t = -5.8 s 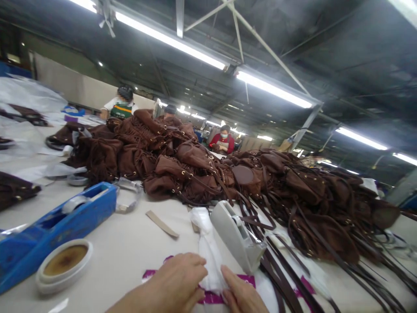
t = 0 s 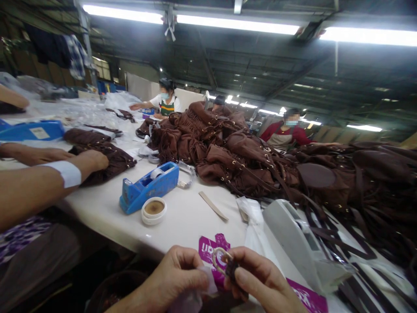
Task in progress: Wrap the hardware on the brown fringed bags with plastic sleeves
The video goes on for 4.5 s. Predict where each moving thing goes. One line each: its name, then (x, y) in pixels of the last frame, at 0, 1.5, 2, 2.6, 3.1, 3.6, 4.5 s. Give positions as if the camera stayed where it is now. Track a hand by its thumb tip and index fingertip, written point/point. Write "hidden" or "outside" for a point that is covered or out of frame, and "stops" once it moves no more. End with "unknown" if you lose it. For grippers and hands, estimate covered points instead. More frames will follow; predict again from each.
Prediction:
brown fringed bag with gold ring strap: (231, 276) (229, 294) (229, 297) (218, 308) (213, 305) (213, 308) outside
translucent plastic sleeve: (199, 289) (196, 293) (197, 297) (186, 298) (189, 292) (187, 294) (191, 296)
left hand: (207, 286)/(204, 284) (210, 282)/(207, 291) (212, 285)/(213, 301) (198, 289)/(198, 293) (199, 277)/(192, 295) (199, 281)/(191, 293) (206, 280)/(201, 298)
right hand: (236, 267)/(225, 267) (211, 272)/(219, 286) (215, 274)/(219, 287) (211, 278)/(212, 286) (213, 272)/(214, 283) (213, 279)/(216, 290) (219, 279)/(220, 292)

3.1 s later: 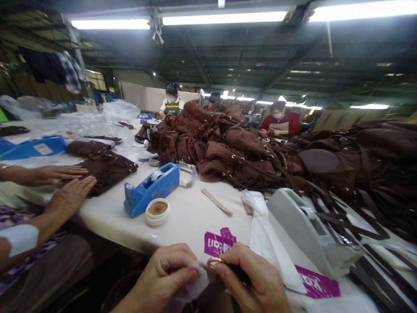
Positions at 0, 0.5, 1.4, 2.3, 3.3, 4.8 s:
brown fringed bag with gold ring strap: (218, 296) (218, 298) (221, 303) (219, 304) (224, 307) outside
translucent plastic sleeve: (194, 285) (192, 288) (197, 289) (200, 284) (201, 295) (205, 296)
left hand: (202, 270)/(197, 288) (203, 274)/(197, 287) (210, 273)/(207, 290) (209, 268)/(214, 277) (207, 271)/(206, 284) (214, 279)/(204, 282)
right hand: (215, 264)/(219, 275) (216, 271)/(221, 282) (223, 270)/(225, 284) (225, 273)/(227, 286) (226, 267)/(228, 282) (219, 284)/(222, 295)

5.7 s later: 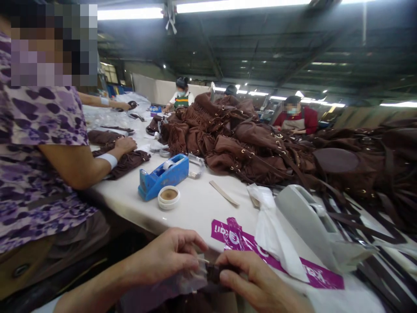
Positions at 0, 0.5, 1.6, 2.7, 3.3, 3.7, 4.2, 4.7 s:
brown fringed bag with gold ring strap: (210, 294) outside outside outside outside outside outside (139, 301)
translucent plastic sleeve: (186, 280) (190, 298) outside outside outside outside (125, 310) (145, 264)
left hand: (199, 270)/(207, 256) (199, 296)/(215, 229) outside (155, 305)/outside (141, 312)/outside (155, 291)/(156, 308) (151, 279)/(154, 283) (139, 277)/(142, 272)
right hand: (223, 278)/(218, 285) (214, 303)/(205, 294) outside (163, 311)/(164, 312) (171, 287)/(175, 293) (168, 287)/(168, 293) (169, 283)/(158, 271) (158, 256)/(164, 269)

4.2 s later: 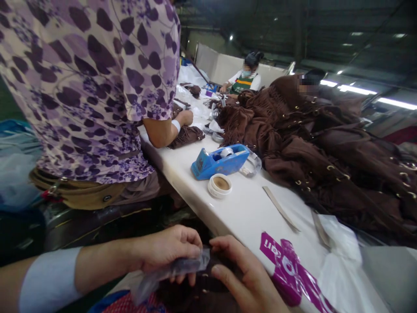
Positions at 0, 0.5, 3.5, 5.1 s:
brown fringed bag with gold ring strap: (199, 294) (189, 267) (192, 278) (187, 292)
translucent plastic sleeve: (179, 268) (197, 237) (200, 253) (194, 268)
left hand: (205, 257)/(202, 259) (193, 247)/(195, 244) (201, 256)/(202, 273) (192, 274)/(210, 275)
right hand: (218, 269)/(208, 251) (209, 237)/(212, 252) (208, 257)/(204, 264) (200, 281)/(201, 272)

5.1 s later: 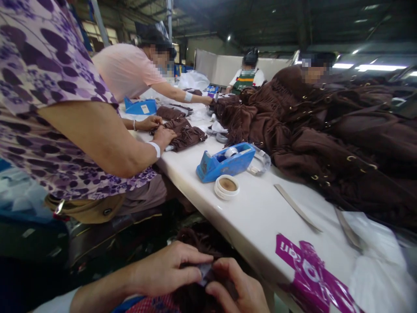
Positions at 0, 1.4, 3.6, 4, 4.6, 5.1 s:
brown fringed bag with gold ring strap: (199, 297) (199, 311) outside (260, 307) (246, 303) (248, 299)
translucent plastic sleeve: (205, 273) (190, 279) (305, 278) (269, 272) (250, 268) (255, 262)
left hand: (202, 279)/(221, 280) (203, 284)/(194, 285) (289, 290)/(293, 306) (278, 293)/(268, 297) (243, 258)/(255, 295) (253, 262)/(251, 288)
right hand: (212, 287)/(212, 277) (215, 291)/(208, 299) unknown

